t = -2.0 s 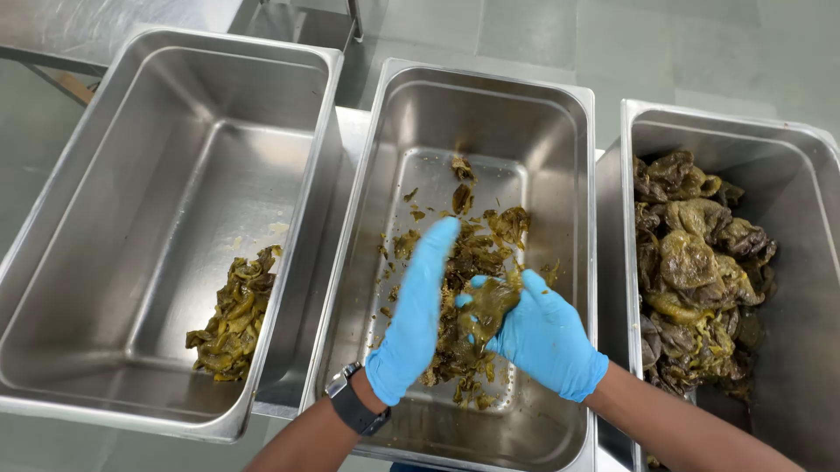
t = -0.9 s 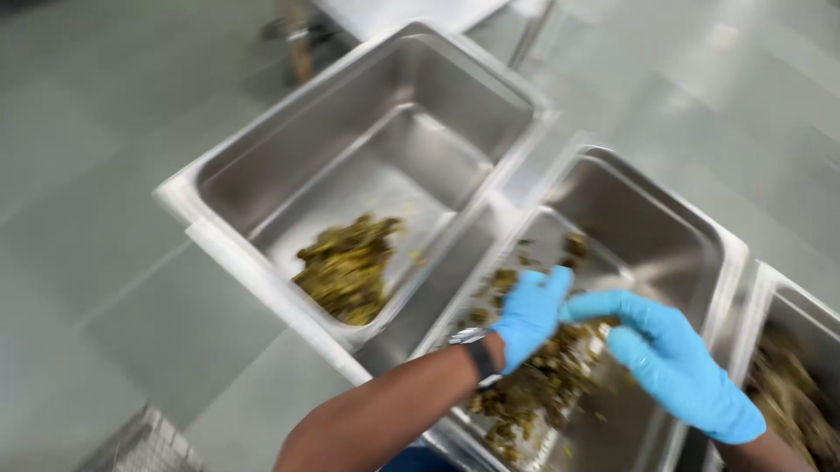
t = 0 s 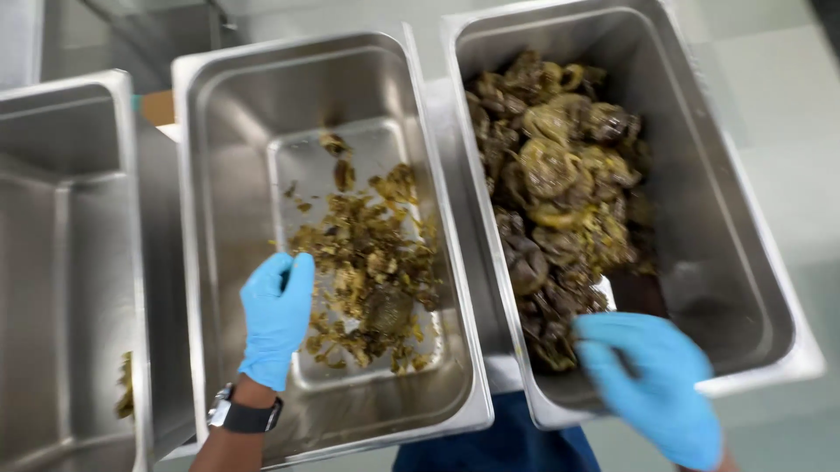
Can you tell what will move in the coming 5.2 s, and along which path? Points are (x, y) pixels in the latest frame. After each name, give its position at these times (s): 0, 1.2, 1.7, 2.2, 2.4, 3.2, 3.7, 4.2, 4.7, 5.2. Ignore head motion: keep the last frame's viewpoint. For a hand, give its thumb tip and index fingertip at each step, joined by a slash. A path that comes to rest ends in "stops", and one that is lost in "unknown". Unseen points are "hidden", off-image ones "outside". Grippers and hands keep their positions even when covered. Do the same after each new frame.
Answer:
olive-green roasted pepper piece: (388, 309) (388, 309) (379, 310) (368, 311) (360, 333) (346, 320) (332, 379) (345, 386) (358, 401) (364, 403)
left hand: (306, 257)/(295, 285) (326, 388)/(332, 376) (395, 325)/(391, 313) (343, 316)/(341, 308) (337, 348)/(340, 323) (281, 387)/(317, 353) (314, 392)/(326, 356) (340, 401)/(336, 360) (356, 389)/(370, 377) (347, 383)/(364, 374)

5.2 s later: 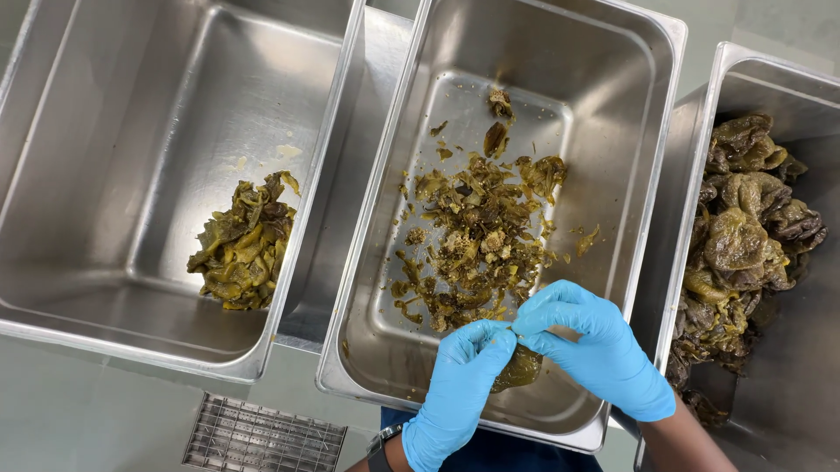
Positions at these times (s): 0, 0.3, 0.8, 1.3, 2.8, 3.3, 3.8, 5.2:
olive-green roasted pepper piece: (516, 363) (508, 362) (503, 357) (502, 352) (513, 339) (525, 346) (524, 387) (501, 309)
left hand: (506, 338)/(520, 336) (495, 327)/(513, 334) (500, 331)/(517, 329) (494, 325)/(511, 328) (475, 314)/(494, 314) (468, 315)/(494, 307) (442, 310)/(503, 307) (501, 350)/(507, 325)
right hand: (526, 343)/(519, 328) (532, 351)/(523, 332) (529, 354)/(520, 336) (542, 355)/(538, 337) (580, 332)/(565, 320) (552, 353)/(522, 304) (535, 385)/(519, 322) (503, 348)/(509, 330)

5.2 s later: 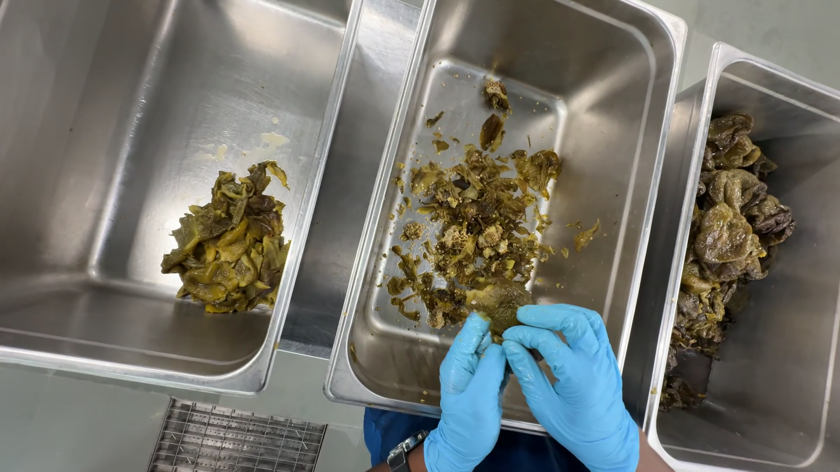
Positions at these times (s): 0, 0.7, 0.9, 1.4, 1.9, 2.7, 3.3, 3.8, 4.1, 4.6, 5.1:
olive-green roasted pepper piece: (500, 309) (505, 313) (505, 317) (504, 316) (517, 322) (530, 310) (500, 336) (509, 324) (508, 318) (505, 328) (520, 342)
left hand: (498, 350)/(502, 325) (505, 344)/(490, 304) (497, 339)/(487, 303) (521, 356)/(518, 313) (510, 348)/(500, 294) (503, 335)/(504, 284) (437, 302)/(521, 297) (466, 331)/(512, 298) (452, 318)/(516, 288) (433, 316)/(516, 277) (522, 367)/(528, 323)
right hand: (506, 349)/(513, 331) (518, 339)/(518, 321) (521, 335)/(522, 318) (508, 342)/(508, 328) (532, 335)/(531, 317) (555, 307)/(547, 283) (531, 331)/(524, 289) (507, 401)/(510, 368) (505, 382)/(510, 364) (533, 358)/(534, 332) (560, 328)/(565, 288)

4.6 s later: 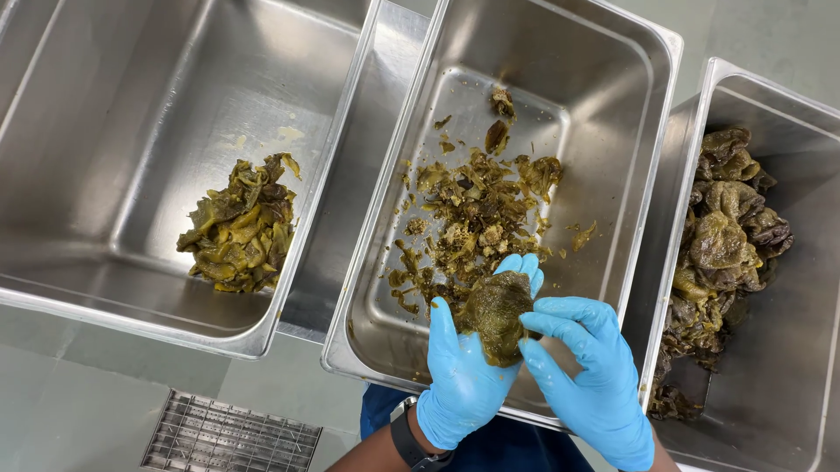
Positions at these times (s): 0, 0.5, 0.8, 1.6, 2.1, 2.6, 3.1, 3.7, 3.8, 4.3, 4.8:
olive-green roasted pepper piece: (500, 315) (515, 332) (515, 334) (537, 341) (532, 334) (523, 327) (537, 331) (529, 332) stops
left hand: (432, 298)/(513, 267) (515, 354)/(524, 315) (485, 342)/(519, 322) (468, 298)/(548, 289) (471, 302)/(542, 295) (492, 307)/(534, 284) (507, 315)/(541, 295) (507, 313)/(531, 292) (504, 312)/(528, 292) (503, 310)/(529, 294) (504, 315)/(518, 302)
right hand: (526, 346)/(528, 321) (554, 322)/(561, 284) (534, 336)/(546, 318) (550, 332)/(543, 291) (554, 307)/(552, 286) (543, 346)/(547, 331) (552, 314)/(555, 292) (540, 310)/(552, 297) (540, 310)/(551, 297) (544, 305)/(551, 293) (548, 299)/(550, 289)

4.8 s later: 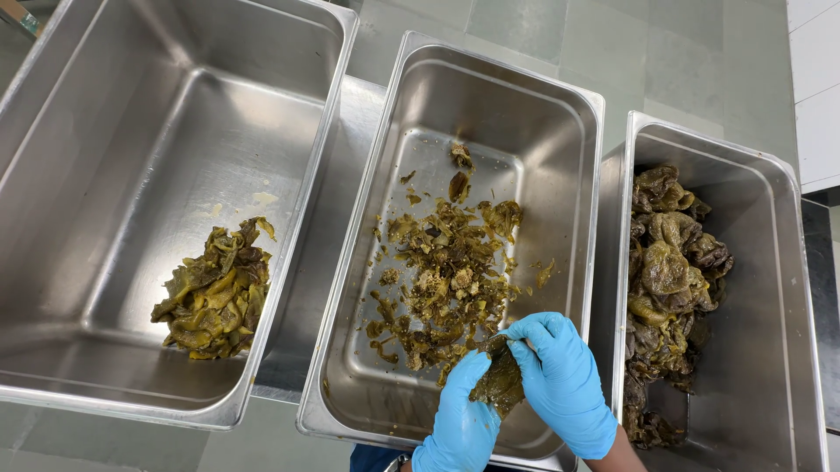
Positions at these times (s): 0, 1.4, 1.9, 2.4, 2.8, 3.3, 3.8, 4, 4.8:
left hand: (475, 363)/(489, 348) (477, 357)/(495, 347) (475, 359)/(495, 350) (477, 362)/(495, 353) (471, 359)/(503, 341) (472, 369)/(502, 351) (479, 369)/(507, 340) stops
right hand: (511, 344)/(512, 334) (509, 353)/(510, 339) (508, 356)/(509, 339) (504, 363)/(512, 353) (513, 395)/(518, 378) (511, 368)/(518, 344) (510, 378)/(518, 362) (508, 379)/(521, 353) (522, 377)/(516, 375)

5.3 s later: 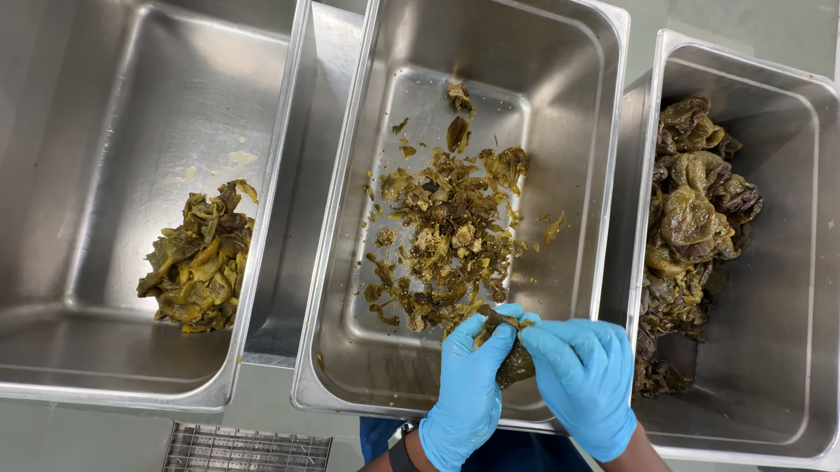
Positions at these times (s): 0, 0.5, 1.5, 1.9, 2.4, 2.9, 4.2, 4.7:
left hand: (506, 326)/(515, 312) (512, 339)/(519, 320) (525, 342)/(534, 327) (529, 346)/(535, 328) (518, 338)/(520, 320) (531, 343)/(533, 323) (519, 338)/(514, 310) (529, 347)/(523, 321)
right hand: (532, 337)/(528, 330) (559, 362)/(569, 342) (555, 344)/(545, 320) (559, 340)/(547, 326) (564, 346)/(556, 322) (543, 342)/(546, 316) (547, 344)/(554, 317) (549, 348)/(547, 326)

